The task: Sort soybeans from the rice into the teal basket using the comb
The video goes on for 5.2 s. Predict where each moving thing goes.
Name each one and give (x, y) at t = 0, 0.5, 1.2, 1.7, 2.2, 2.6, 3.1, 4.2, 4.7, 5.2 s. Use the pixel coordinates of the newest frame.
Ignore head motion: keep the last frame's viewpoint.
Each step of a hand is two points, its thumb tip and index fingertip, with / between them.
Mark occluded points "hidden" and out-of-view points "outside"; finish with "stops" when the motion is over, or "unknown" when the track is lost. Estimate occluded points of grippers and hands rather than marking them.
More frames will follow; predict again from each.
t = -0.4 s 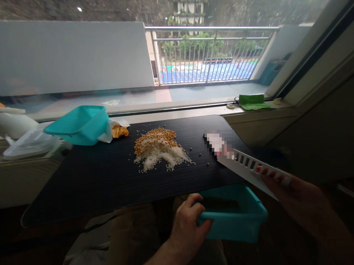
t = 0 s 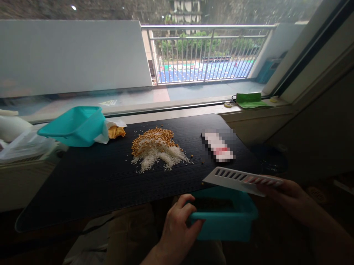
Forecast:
white slotted plastic comb: (240, 180) (245, 178) (222, 163) (217, 154) (203, 147) (204, 151) (212, 154) (211, 159) (219, 182) (204, 172)
teal plastic basket: (222, 214) (222, 215) (210, 215) (199, 219) (196, 219) (196, 219) (196, 219) (192, 218) (197, 220) (191, 219)
left hand: (198, 217)/(199, 219) (197, 218)/(198, 220) (186, 220)/(187, 222) (174, 225)/(174, 227) (172, 226)/(171, 228) (171, 226)/(172, 228) (172, 224)/(172, 226) (169, 223)/(170, 226) (172, 224)/(173, 228) (168, 226)/(168, 229)
right hand: (257, 184)/(248, 181) (260, 178)/(251, 177) (235, 165)/(229, 163) (229, 157)/(225, 155) (212, 148)/(210, 146) (212, 151)/(210, 149) (221, 156)/(218, 154) (221, 162)/(217, 158) (233, 179)/(226, 178) (217, 170)/(211, 169)

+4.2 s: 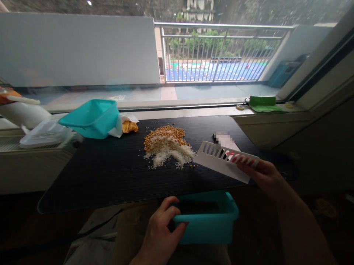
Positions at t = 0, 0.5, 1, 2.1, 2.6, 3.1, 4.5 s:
white slotted plastic comb: (226, 160) (234, 184) (219, 173) (173, 145) (196, 148) (188, 153) (170, 177)
teal plastic basket: (204, 217) (209, 220) (203, 219) (158, 222) (179, 221) (176, 222) (164, 223)
left hand: (180, 220)/(181, 223) (183, 221)/(184, 225) (179, 223)/(180, 225) (132, 234)/(131, 234) (151, 231)/(152, 230) (148, 228)/(150, 229) (140, 226)/(139, 229)
right hand: (238, 164)/(232, 160) (250, 183)/(241, 181) (234, 172)/(226, 171) (178, 147)/(177, 146) (202, 149)/(200, 148) (196, 155)/(193, 154) (182, 178)/(178, 176)

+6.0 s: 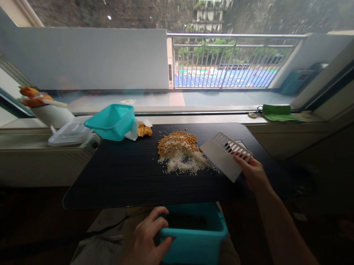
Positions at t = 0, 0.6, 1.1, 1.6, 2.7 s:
white slotted plastic comb: (225, 155) (212, 157) (214, 161) (209, 166) (211, 171)
right hand: (232, 155)/(233, 154) (221, 157)/(219, 156) (223, 164)/(219, 162) (217, 169)/(213, 166) (220, 171)/(217, 169)

